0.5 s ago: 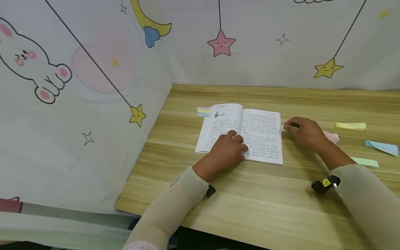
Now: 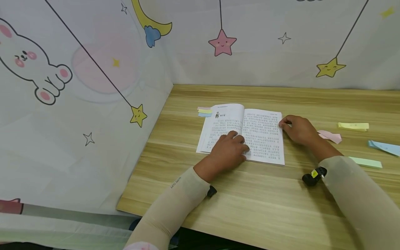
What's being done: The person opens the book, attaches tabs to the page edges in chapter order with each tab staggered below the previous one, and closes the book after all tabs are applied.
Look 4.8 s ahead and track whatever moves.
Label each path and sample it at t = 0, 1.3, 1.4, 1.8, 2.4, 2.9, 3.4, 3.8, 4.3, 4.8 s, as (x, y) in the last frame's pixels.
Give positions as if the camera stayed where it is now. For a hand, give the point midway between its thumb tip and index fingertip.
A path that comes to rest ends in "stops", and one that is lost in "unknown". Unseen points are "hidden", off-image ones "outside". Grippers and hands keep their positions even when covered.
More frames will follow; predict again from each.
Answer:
green sticky tab: (284, 125) (286, 125) (286, 126) (292, 126) (216, 99) (213, 116) stops
left hand: (242, 154) (243, 154) (243, 155) (242, 152) (234, 125) (244, 154) (241, 133) (243, 133) (247, 150) (246, 151)
right hand: (275, 124) (274, 133) (274, 138) (292, 147) (272, 160) (272, 155) (274, 156) (273, 145) (273, 151) (273, 153)

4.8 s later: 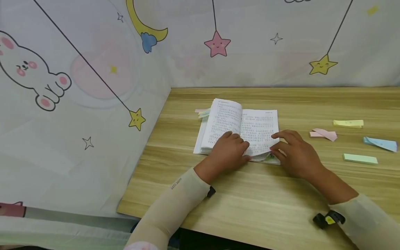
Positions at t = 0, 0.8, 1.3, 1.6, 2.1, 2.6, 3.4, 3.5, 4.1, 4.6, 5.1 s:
pink sticky tab: (325, 133) (325, 133) (325, 133) (325, 133) (325, 133) (325, 133) (325, 133) (325, 133) (325, 133) (325, 133) (313, 131)
left hand: (242, 150) (240, 131) (241, 148) (245, 136) (236, 142) (243, 138) (240, 131) (239, 130) (238, 129) (236, 151) (236, 153)
right hand: (268, 152) (267, 142) (268, 149) (268, 148) (267, 151) (266, 146) (264, 147) (264, 149) (261, 146) (265, 160) (306, 128)

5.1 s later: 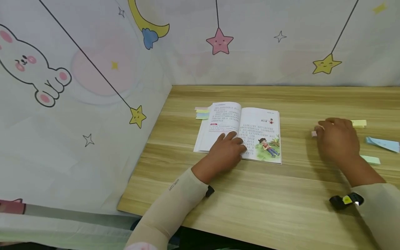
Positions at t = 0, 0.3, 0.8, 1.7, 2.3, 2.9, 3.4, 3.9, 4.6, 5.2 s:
pink sticky tab: (316, 131) (317, 128) (287, 128) (280, 131) (280, 131) (280, 131) (284, 129) (201, 122) stops
left hand: (238, 152) (238, 153) (238, 153) (238, 153) (238, 153) (238, 152) (239, 154) (239, 153) (240, 149) (237, 139)
right hand: (308, 128) (312, 129) (285, 131) (274, 133) (274, 133) (273, 133) (271, 133) (287, 146) (268, 158) (265, 158)

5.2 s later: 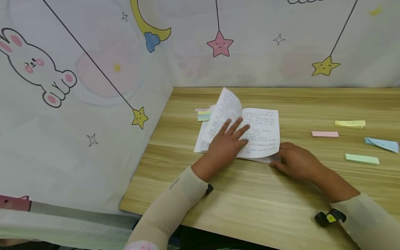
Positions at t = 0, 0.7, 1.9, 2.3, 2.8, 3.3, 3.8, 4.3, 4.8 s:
left hand: (238, 139) (237, 129) (239, 131) (240, 134) (242, 154) (242, 135) (240, 135) (240, 144) (239, 141)
right hand: (265, 158) (266, 156) (268, 155) (268, 143) (269, 153) (268, 152) stops

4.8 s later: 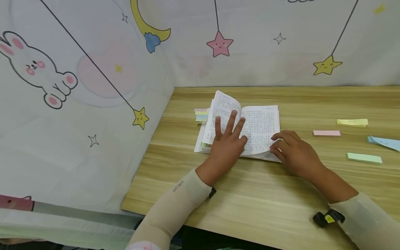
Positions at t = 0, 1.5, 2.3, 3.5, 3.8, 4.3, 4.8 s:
left hand: (240, 141) (245, 149) (246, 141) (238, 124) (247, 150) (235, 127) (249, 150)
right hand: (269, 150) (267, 149) (266, 141) (270, 151) (270, 149) (274, 137) (267, 138)

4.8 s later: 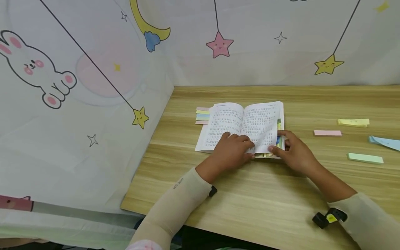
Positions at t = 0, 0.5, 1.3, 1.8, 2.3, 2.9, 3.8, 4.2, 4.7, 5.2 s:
yellow sticky tab: (354, 122) (354, 122) (354, 122) (354, 122) (354, 122) (354, 122) (354, 122) (340, 120) (340, 120) (336, 114)
left hand: (249, 150) (249, 134) (242, 139) (241, 127) (246, 132) (246, 153) stops
right hand: (267, 139) (267, 138) (266, 143) (271, 138) (268, 143) (271, 145) (351, 116) (339, 120) (340, 120) (334, 115)

